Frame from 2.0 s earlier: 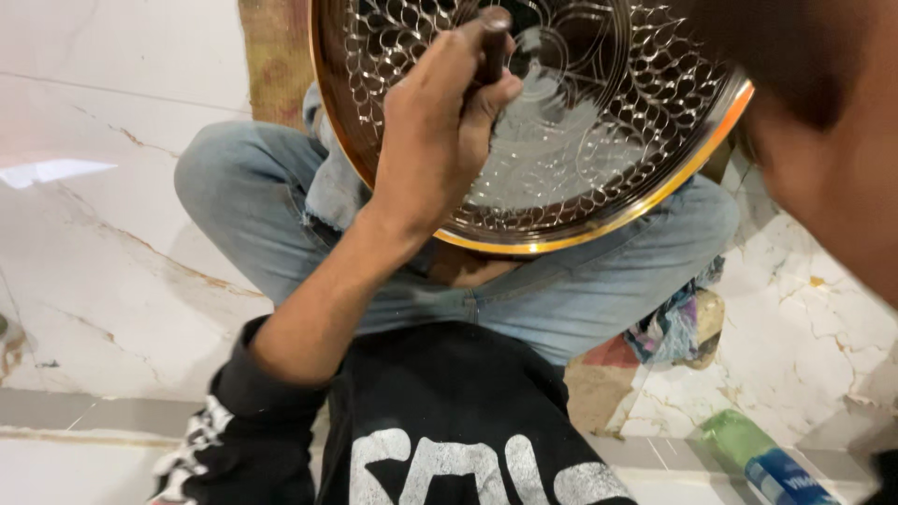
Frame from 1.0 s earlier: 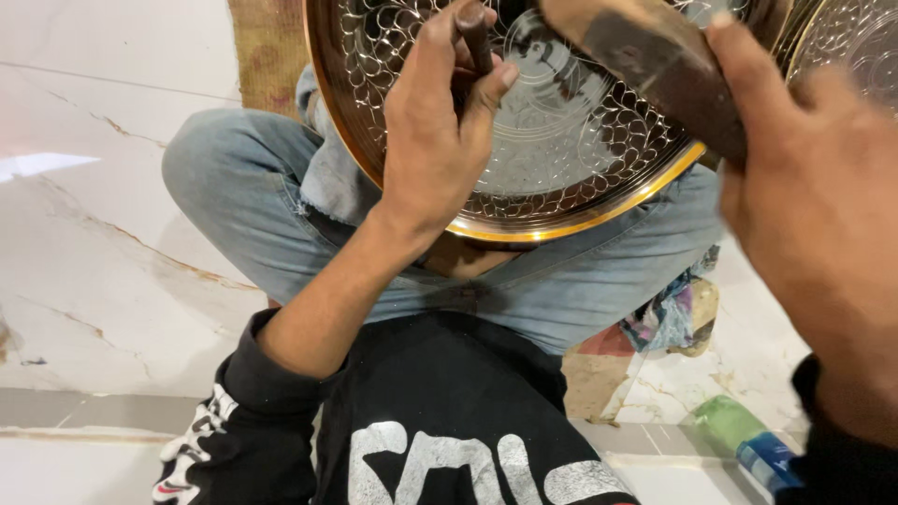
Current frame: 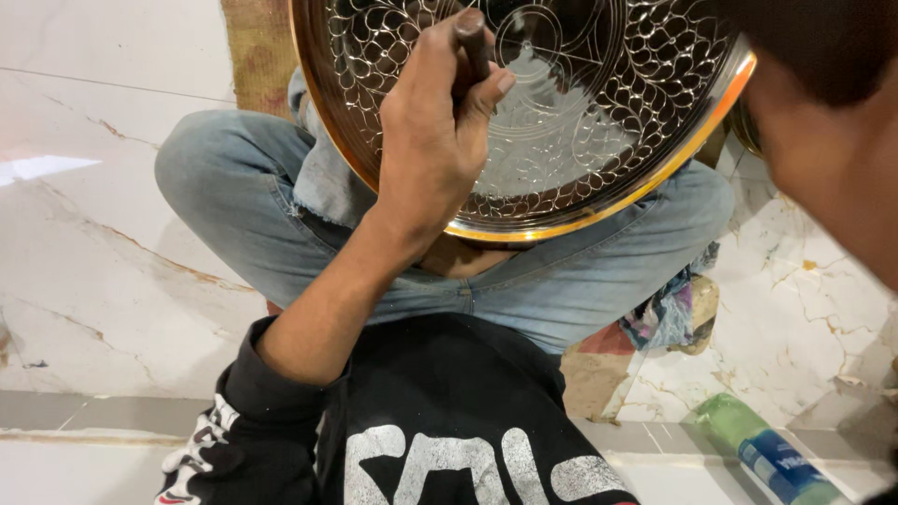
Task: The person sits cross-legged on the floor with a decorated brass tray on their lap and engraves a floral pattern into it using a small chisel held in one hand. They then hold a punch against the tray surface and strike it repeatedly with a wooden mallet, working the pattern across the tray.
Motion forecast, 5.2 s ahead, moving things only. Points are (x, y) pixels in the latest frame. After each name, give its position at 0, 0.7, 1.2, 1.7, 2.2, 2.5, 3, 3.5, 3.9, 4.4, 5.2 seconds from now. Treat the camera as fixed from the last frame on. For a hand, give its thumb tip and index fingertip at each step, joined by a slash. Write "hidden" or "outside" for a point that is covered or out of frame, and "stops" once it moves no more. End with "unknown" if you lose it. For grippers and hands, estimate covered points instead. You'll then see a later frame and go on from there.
large engraved brass tray: (526, 31) (526, 31) (526, 31) (526, 31) (526, 31) (491, 152) (499, 159) (480, 180) (485, 178) (484, 203) (484, 203)
small metal chisel: (474, 48) (590, 148) (566, 147) (454, 155) (320, 158) (271, 163) (275, 110) (328, 111) (370, 112) (530, 148) (429, 163)
wooden mallet stick: (814, 45) (754, 260) (722, 297) (666, 142) (593, 159) (747, 148) (736, 162) (645, 237) (631, 223) (712, 239) (530, 185)
left hand: (509, 73)/(479, 43) (547, 144)/(613, 135) (532, 177)/(590, 142) (481, 166)/(459, 144) (375, 152)/(343, 140) (316, 153)/(274, 142) (319, 96)/(305, 79) unknown
right hand: (751, 89)/(774, 52) (650, 256)/(745, 231) (642, 279)/(763, 255) (669, 188)/(689, 145) (651, 222)/(655, 157) (674, 169)/(781, 111) (638, 197)/(735, 157) (566, 257)/(630, 233) (572, 242)/(650, 217) (643, 268)/(722, 234) (627, 214)/(539, 144)

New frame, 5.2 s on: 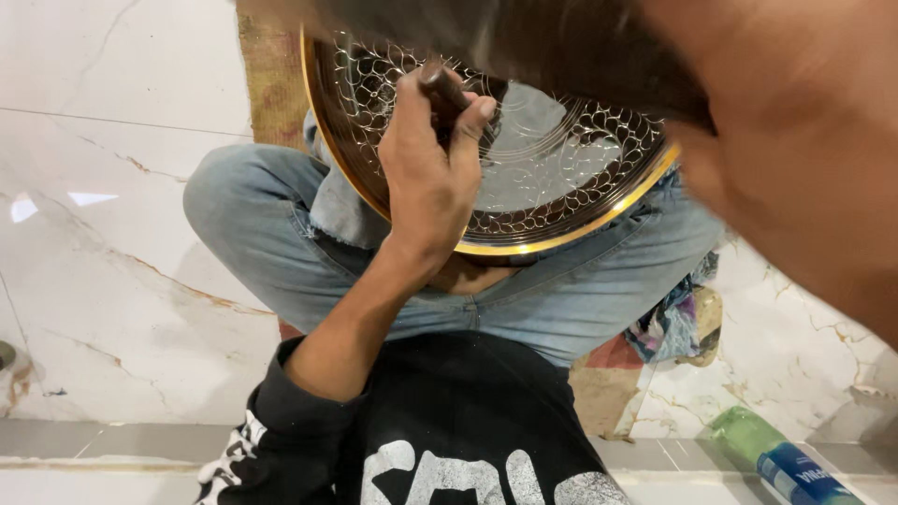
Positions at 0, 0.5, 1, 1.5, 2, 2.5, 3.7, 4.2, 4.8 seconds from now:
small metal chisel: (445, 95) (460, 95) (487, 62) (552, 69) (601, 97) (617, 121) (499, 64) (568, 53) (577, 2)
wooden mallet stick: (575, 49) (591, 63) (859, 45) (856, 108) (804, 191) (811, 242) (687, 46) (848, 105) (791, 260)
left hand: (494, 97)/(465, 87) (503, 99)/(480, 79) (524, 89)/(494, 37) (544, 104)/(568, 48) (559, 127)/(631, 81) (572, 144)/(639, 108) (524, 83)/(497, 49) (559, 98)/(582, 27) (592, 52)/(610, 15)
right hand: (697, 75)/outside (664, 99)/(608, 21) (734, 117)/(741, 25) (756, 172)/(815, 82) (700, 235)/(800, 169) (691, 261)/(808, 220) (764, 84)/(780, 30) (779, 143)/(824, 79) (683, 268)/(805, 255)

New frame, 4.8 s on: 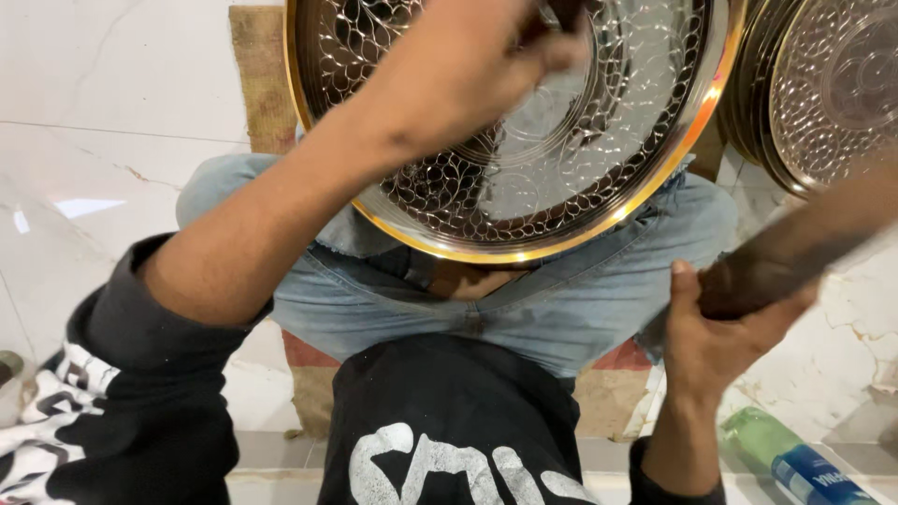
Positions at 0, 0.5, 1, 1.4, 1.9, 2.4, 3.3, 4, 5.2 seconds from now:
small metal chisel: (558, 17) (628, 138) (628, 137) (612, 107) (500, 98) (537, 73) (595, 65) (617, 94) (631, 123)
wooden mallet stick: (779, 255) (747, 223) (792, 244) (830, 194) (682, 63) (842, 89) (785, 252) (867, 176) (806, 268)
left hand: (574, 64)/(589, 29) (585, 160)/(661, 130) (586, 159)/(663, 132) (586, 135)/(641, 88) (538, 111)/(511, 84) (568, 102)/(558, 49) (598, 110)/(634, 30) (589, 131)/(641, 72) (592, 149)/(661, 107)
right hand: (675, 264)/(792, 251) (665, 268)/(785, 238) (682, 258)/(808, 227) (730, 229)/(829, 177) (770, 112)/(809, 61) (796, 113)/(824, 93) (681, 268)/(792, 243) (787, 218)/(850, 193) (716, 261)/(872, 238)

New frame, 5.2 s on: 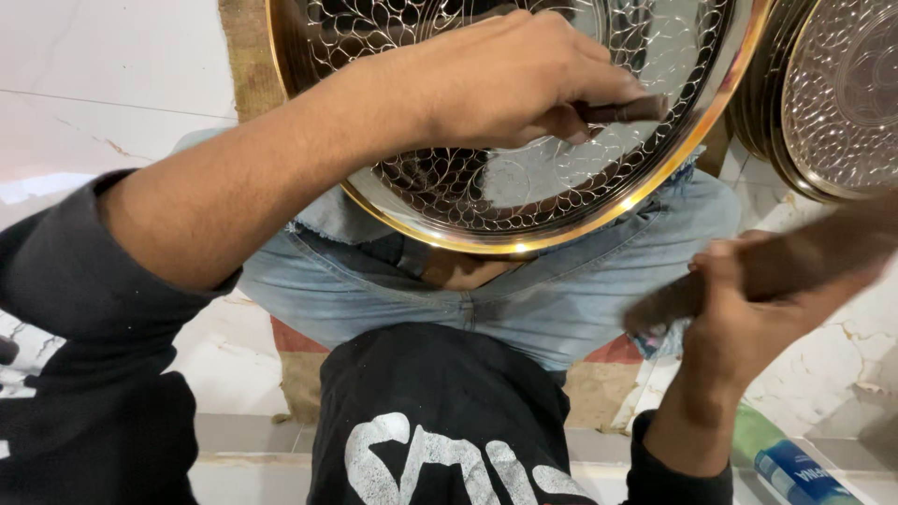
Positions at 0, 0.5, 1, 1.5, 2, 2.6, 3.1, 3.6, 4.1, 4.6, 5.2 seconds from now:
small metal chisel: (617, 111) (558, 53) (496, 34) (621, 49) (612, 54) (438, 55) (431, 58) (558, 40) outside outside outside
wooden mallet stick: (786, 264) (760, 66) (779, 69) (815, 235) (808, 136) (756, 12) outside outside (778, 263) outside hidden
left hand: (577, 137)/(647, 95) (550, 87)/(568, 25) (537, 73)/(527, 14) (575, 86)/(652, 23) (564, 79)/(641, 31) (493, 71)/(452, 46) (489, 72)/(451, 52) (560, 79)/(594, 12) outside outside outside
right hand: (699, 254)/(852, 236) (779, 160)/(864, 67) (782, 204)/(893, 117) (758, 205)/outside (747, 202)/(861, 135) (778, 138)/(849, 4) (760, 85)/outside (804, 172)/outside (662, 256)/(766, 235) (744, 45)/outside unknown

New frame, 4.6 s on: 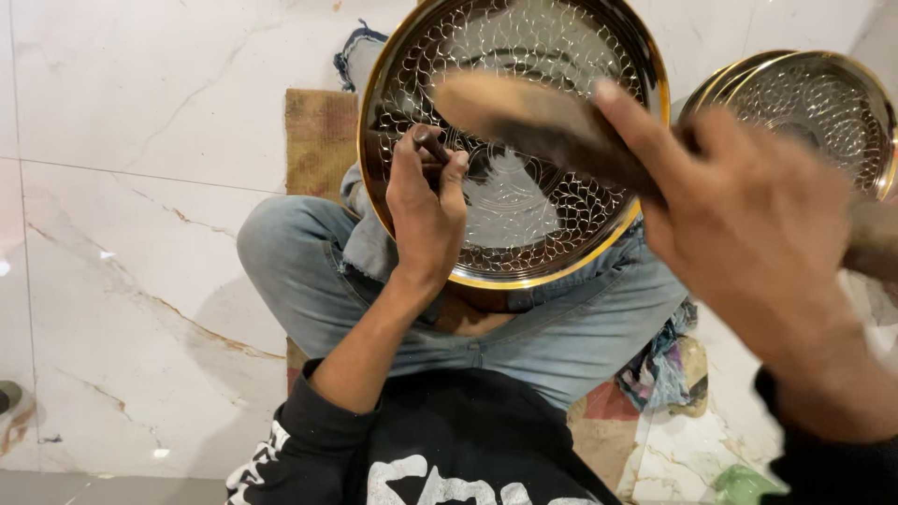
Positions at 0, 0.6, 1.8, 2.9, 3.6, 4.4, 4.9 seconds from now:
small metal chisel: (434, 147) (428, 152) (539, 146) (500, 136) (440, 176) (456, 154) (506, 160)
wooden mallet stick: (617, 147) (483, 83) (650, 261) (627, 144) (511, 139) (603, 154) (648, 162)
left hand: (463, 157)/(433, 129) (461, 152)/(432, 137) (528, 180)/(563, 138) (506, 166)/(511, 110) (467, 173)/(446, 161) (481, 166)/(455, 134) (512, 183)/(509, 145)
right hand: (648, 190)/(631, 99) (573, 121)/outside (605, 297)/(669, 250) (660, 198)/(671, 92) (575, 136)/(555, 74) unknown

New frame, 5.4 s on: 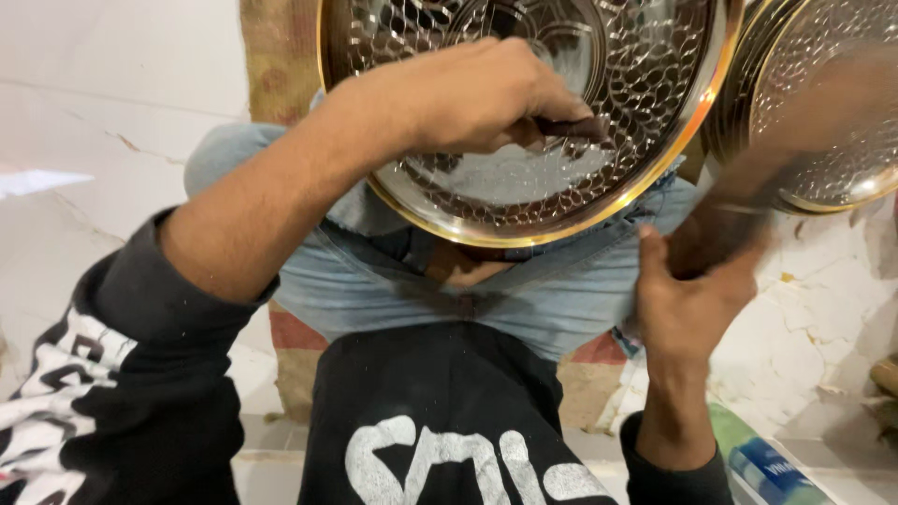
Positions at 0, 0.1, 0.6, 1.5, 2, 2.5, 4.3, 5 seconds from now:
large engraved brass tray: (528, 59) (528, 59) (528, 59) (528, 59) (528, 59) (528, 59) (532, 19) (531, 26)
small metal chisel: (570, 128) (561, 96) (463, 49) (527, 69) (579, 90) (567, 95) outside (486, 2)
wooden mallet stick: (744, 196) (678, 194) (738, 35) (750, 88) (726, 248) (701, 146) (638, 200) (722, 207)
left hand: (533, 140)/(592, 111) (543, 101)/(599, 55) (494, 80)/(469, 19) (534, 105)/(556, 35) (549, 127)/(613, 71) (540, 108)/(594, 79) outside (525, 48)/outside
right hand: (648, 237)/(719, 188) (653, 237)/(741, 183) (710, 105)/(743, 21) (744, 147)/(784, 101) (638, 270)/(735, 244) (689, 195)/(775, 133) (568, 231)/(625, 189) (640, 248)/(700, 216)

